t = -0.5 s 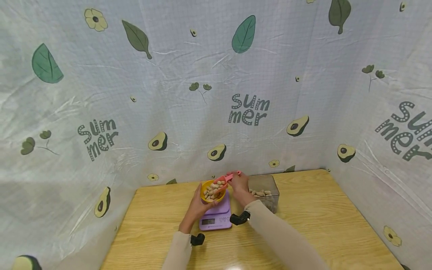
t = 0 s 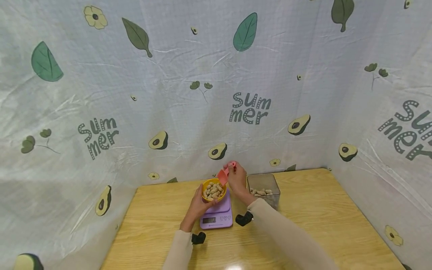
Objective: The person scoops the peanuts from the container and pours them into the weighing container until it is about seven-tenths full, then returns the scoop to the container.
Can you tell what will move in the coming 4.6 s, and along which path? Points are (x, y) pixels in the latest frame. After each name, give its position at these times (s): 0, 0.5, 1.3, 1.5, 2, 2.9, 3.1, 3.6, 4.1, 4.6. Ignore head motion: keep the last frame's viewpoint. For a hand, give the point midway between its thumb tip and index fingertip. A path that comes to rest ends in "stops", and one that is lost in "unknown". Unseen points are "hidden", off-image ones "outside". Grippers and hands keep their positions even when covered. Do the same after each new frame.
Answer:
pink plastic scoop: (225, 174) (235, 175) (267, 173) (270, 177) (269, 182) (264, 180) (263, 181) (261, 186) stops
left hand: (206, 192) (206, 188) (236, 182) (245, 185) (251, 187) stops
right hand: (226, 165) (247, 166) (279, 164) (280, 167) (269, 172) (261, 173) (262, 174) (259, 177) (261, 177) (264, 174)

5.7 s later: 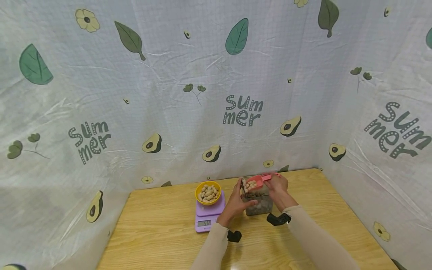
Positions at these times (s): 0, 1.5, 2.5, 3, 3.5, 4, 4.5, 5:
pink plastic scoop: (257, 182) (241, 176) (218, 181) (215, 177) (225, 172) (249, 173) (258, 183) hidden
scoopful of peanuts: (250, 184) (235, 177) (214, 185) hidden hidden hidden hidden hidden
left hand: (245, 189) (211, 184) (200, 194) (201, 194) (200, 195) (199, 192) (209, 191) unknown
right hand: (268, 172) (255, 167) (225, 169) (215, 166) (232, 161) (259, 162) (265, 170) unknown

